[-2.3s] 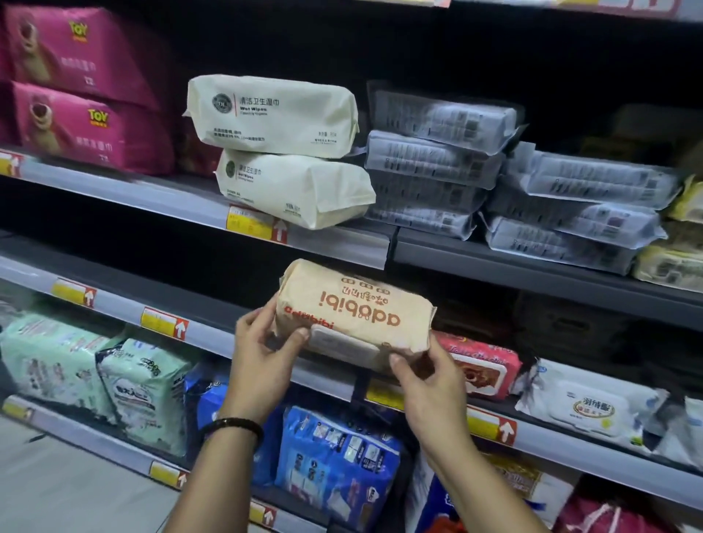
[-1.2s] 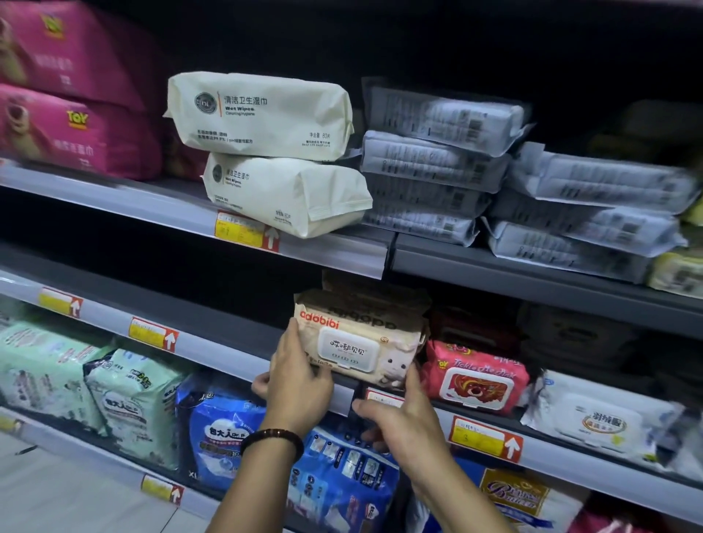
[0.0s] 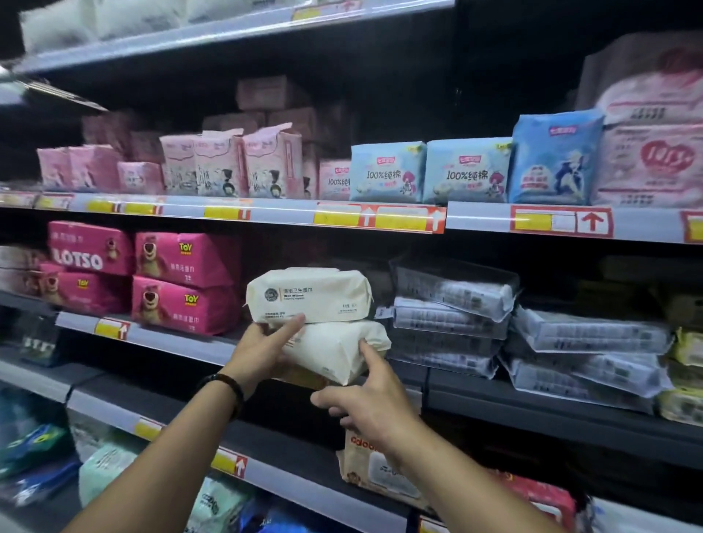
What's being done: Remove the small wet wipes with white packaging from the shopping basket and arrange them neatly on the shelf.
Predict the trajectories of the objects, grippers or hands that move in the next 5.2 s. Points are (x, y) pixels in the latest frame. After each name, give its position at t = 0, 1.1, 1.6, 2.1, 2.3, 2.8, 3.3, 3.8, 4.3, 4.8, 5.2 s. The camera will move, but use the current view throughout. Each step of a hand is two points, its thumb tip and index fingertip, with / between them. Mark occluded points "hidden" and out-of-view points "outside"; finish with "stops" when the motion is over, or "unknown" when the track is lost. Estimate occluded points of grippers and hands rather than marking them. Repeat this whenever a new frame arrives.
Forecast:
large white wet wipes pack: (310, 295) (309, 296) (321, 297) (336, 295) (337, 293) (333, 294) stops
large white wet wipes pack: (330, 347) (327, 344) (322, 344) (353, 344) (290, 340) (359, 347) (322, 342) stops
grey-blue wipes pack: (448, 320) (448, 320) (448, 320) (448, 320) (448, 320) (448, 320) (466, 322) (470, 317) (462, 314) (450, 313) (444, 312)
grey-blue wipes pack: (444, 344) (444, 344) (444, 344) (444, 344) (444, 344) (444, 344) (470, 345) (478, 343) (403, 329) (402, 327) (478, 340)
grey-blue wipes pack: (444, 363) (444, 363) (444, 363) (444, 363) (444, 363) (444, 363) (474, 367) (473, 366) (399, 349) (397, 347) (477, 362)
left hand: (301, 316)/(299, 322) (293, 308)/(270, 314) (278, 290)/(287, 291) (339, 292)/(315, 264) (347, 291)/(325, 266) (343, 293)/(320, 274) (473, 352)/(452, 298) (470, 331)/(468, 289) (484, 340)/(502, 302) (470, 347)/(482, 295) (471, 336)/(472, 291)
right hand: (303, 400)/(354, 331) (345, 368)/(366, 338) (334, 360)/(359, 308) (333, 364)/(372, 302) (343, 364)/(376, 299) (370, 373)/(384, 323) (463, 364)/(496, 320) (462, 387)/(480, 352) (454, 372)/(488, 335) (471, 339)/(495, 307) (509, 287)/(524, 285)

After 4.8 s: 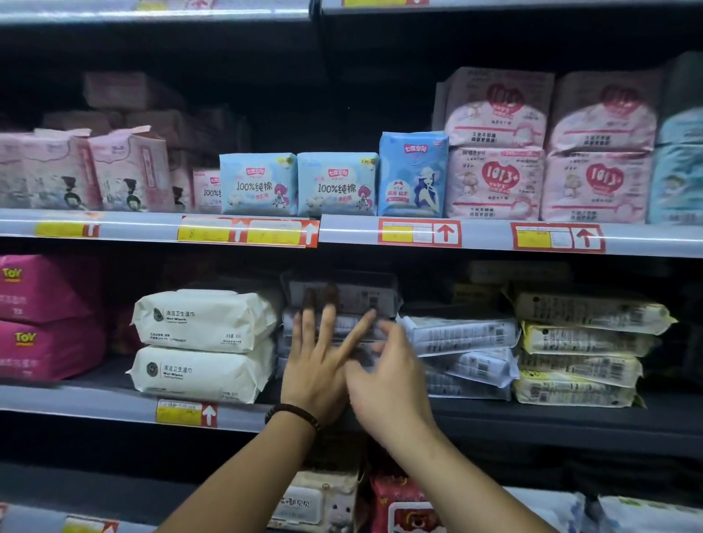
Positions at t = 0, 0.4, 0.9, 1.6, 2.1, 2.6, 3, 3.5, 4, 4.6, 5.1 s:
grey-blue wipes pack: (343, 295) (338, 292) (324, 295) (330, 295) stops
grey-blue wipes pack: (343, 325) (339, 324) (334, 325) (335, 324) (321, 324) stops
grey-blue wipes pack: (286, 346) (364, 350) (361, 349) (361, 350) (330, 348) stops
grey-blue wipes pack: (282, 368) (365, 373) (362, 373) (352, 371) (327, 371) stops
pale blue wipes pack: (458, 334) (458, 334) (458, 334) (458, 334) (458, 334) (458, 334) (458, 334) (458, 334) (458, 334) (450, 337) (440, 331)
pale blue wipes pack: (464, 386) (464, 386) (464, 386) (464, 386) (464, 386) (492, 390) (492, 391) (484, 390) (420, 377) (470, 394) (479, 388)
left hand: (357, 358)/(365, 306) (357, 347)/(356, 303) (350, 353)/(350, 314) (347, 352)/(350, 303) (371, 386)/(363, 334) (482, 444)/(447, 380) (468, 418)/(430, 391) (473, 450)/(480, 377) (474, 447)/(482, 375) (446, 455)/(476, 379) (474, 422)/(455, 335)
right hand: (348, 353)/(372, 318) (385, 297)/(401, 293) (385, 301)/(373, 289) (348, 380)/(374, 327) (428, 383)/(432, 371) (491, 390)/(501, 351) (483, 404)/(494, 363) (493, 411)/(507, 380) (495, 378)/(512, 371) (521, 358)/(503, 368) (489, 352)/(479, 346)

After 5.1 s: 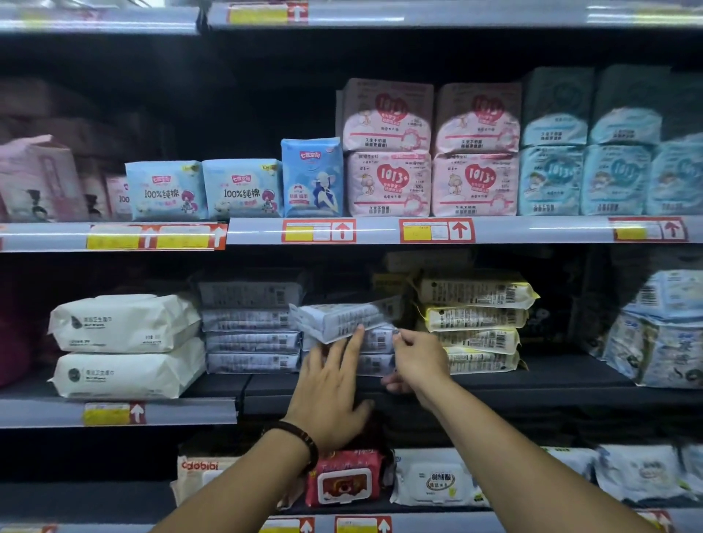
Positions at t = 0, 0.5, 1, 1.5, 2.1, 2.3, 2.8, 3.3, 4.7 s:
pale blue wipes pack: (344, 319) (344, 321) (353, 322) (364, 317) (358, 314) stops
yellow wipes pack: (476, 341) (476, 341) (476, 341) (476, 341) (476, 341) (476, 341) (476, 341) (466, 340) (452, 339)
yellow wipes pack: (480, 362) (480, 362) (480, 362) (480, 362) (480, 362) (480, 362) (480, 362) (459, 362) (462, 359)
left hand: (376, 395)/(359, 321) (355, 395)/(332, 325) (358, 405)/(349, 330) (357, 380)/(351, 315) (353, 357)/(365, 299) (370, 360)/(375, 302) (370, 352)/(388, 305) (395, 363)/(401, 327) (459, 409)/(453, 347)
right hand: (396, 333)/(391, 328) (385, 318)/(415, 301) (407, 313)/(410, 323) (405, 315)/(407, 317) (371, 353)/(394, 317) (376, 361)/(393, 324) (377, 370)/(389, 330) (507, 344)/(522, 331) (485, 331)/(489, 354)

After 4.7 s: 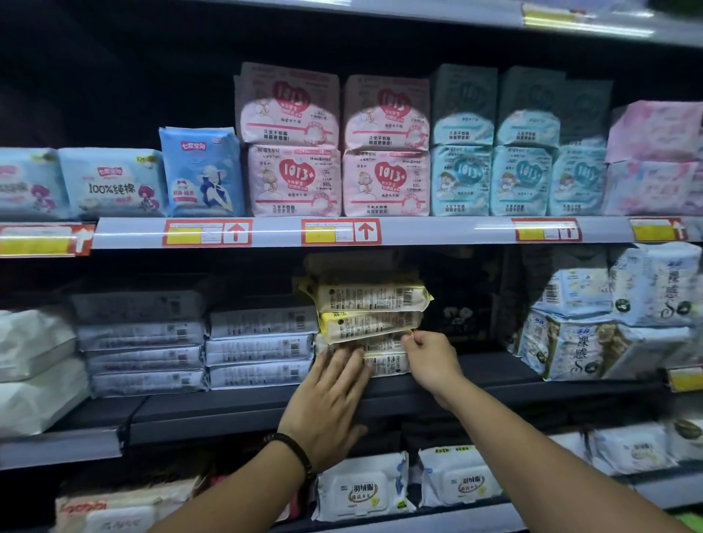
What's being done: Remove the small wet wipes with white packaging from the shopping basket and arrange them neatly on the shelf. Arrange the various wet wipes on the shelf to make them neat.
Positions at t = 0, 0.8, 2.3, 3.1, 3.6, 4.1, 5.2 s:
yellow wipes pack: (370, 323) (377, 318) (364, 306) (364, 306) hidden hidden hidden
yellow wipes pack: (373, 344) (387, 342) (363, 332) (363, 332) hidden hidden hidden
yellow wipes pack: (384, 364) (388, 366) (361, 357) (361, 357) hidden hidden hidden
left hand: (373, 419)/(368, 354) (378, 390)/(377, 328) outside outside outside outside outside
right hand: (404, 335)/(406, 358) (408, 288)/(412, 299) outside outside unknown

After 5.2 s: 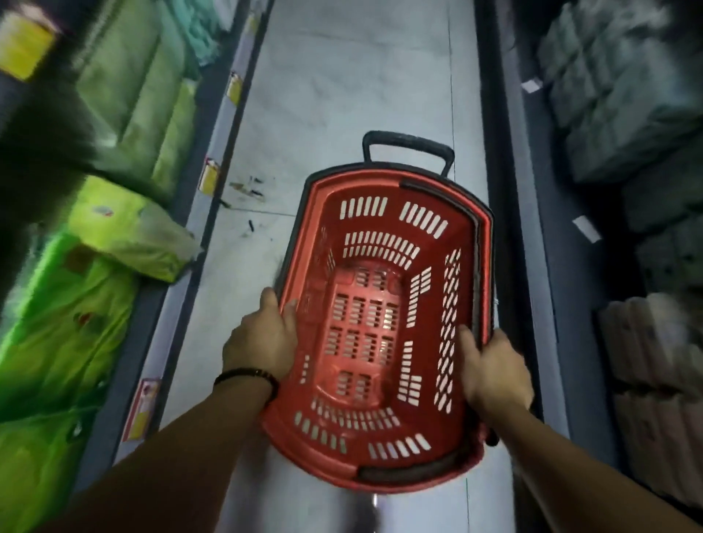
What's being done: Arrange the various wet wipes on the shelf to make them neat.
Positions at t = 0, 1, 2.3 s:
red shopping basket: (379, 327) outside outside
left hand: (290, 299)/(277, 310) outside outside
right hand: (459, 322)/(476, 340) outside/(478, 10) outside

